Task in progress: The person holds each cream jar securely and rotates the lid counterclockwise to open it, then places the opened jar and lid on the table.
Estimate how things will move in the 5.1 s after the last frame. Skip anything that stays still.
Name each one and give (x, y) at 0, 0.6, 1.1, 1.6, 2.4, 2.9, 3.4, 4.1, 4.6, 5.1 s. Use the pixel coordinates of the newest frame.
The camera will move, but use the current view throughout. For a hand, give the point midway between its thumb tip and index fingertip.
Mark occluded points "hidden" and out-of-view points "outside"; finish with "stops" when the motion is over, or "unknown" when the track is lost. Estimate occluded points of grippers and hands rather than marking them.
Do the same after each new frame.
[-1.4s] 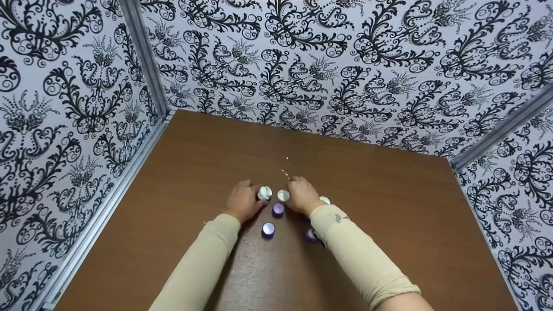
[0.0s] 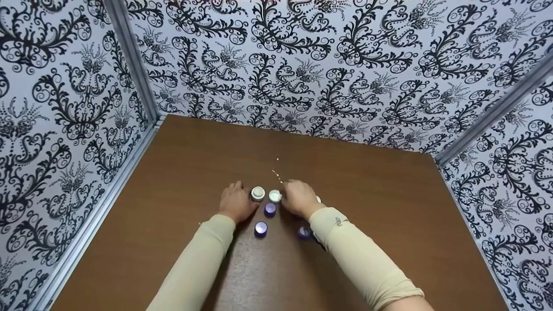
purple cream jar: (270, 212) (270, 212) (270, 210) (270, 209) (264, 205) stops
left hand: (255, 201) (262, 212) (271, 216) (270, 215) (267, 209) stops
right hand: (287, 197) (291, 208) (291, 214) (292, 215) (284, 212) (277, 206) (271, 208) stops

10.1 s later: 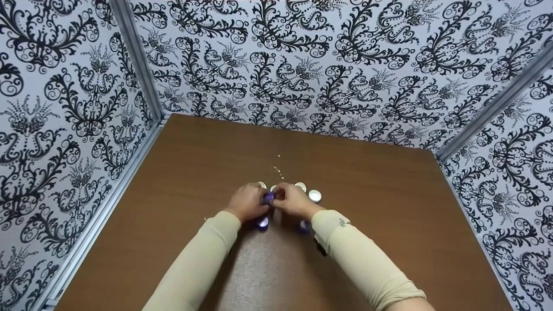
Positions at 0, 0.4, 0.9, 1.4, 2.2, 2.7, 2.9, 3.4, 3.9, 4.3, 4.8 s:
purple jar lid: (270, 198) (271, 199) (273, 198) (275, 201) (274, 205) (275, 206) stops
right hand: (274, 201) (274, 202) (277, 202) (278, 206) (276, 208) (277, 208) (278, 210) stops

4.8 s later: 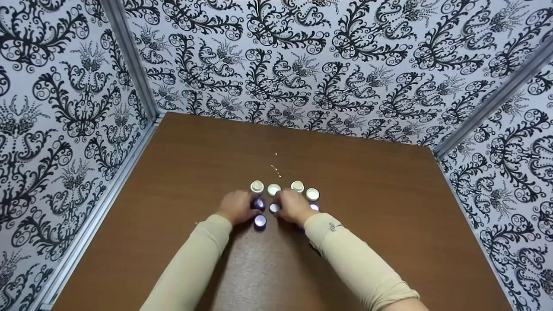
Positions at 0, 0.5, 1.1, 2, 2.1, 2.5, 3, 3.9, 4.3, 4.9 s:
left hand: (259, 211) (260, 211) (260, 210) (250, 220) (253, 224) (262, 229) stops

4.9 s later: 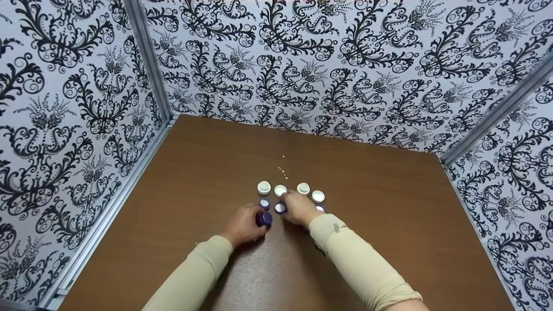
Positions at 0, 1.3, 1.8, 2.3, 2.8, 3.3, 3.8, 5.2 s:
right hand: (285, 212) (273, 220) stops

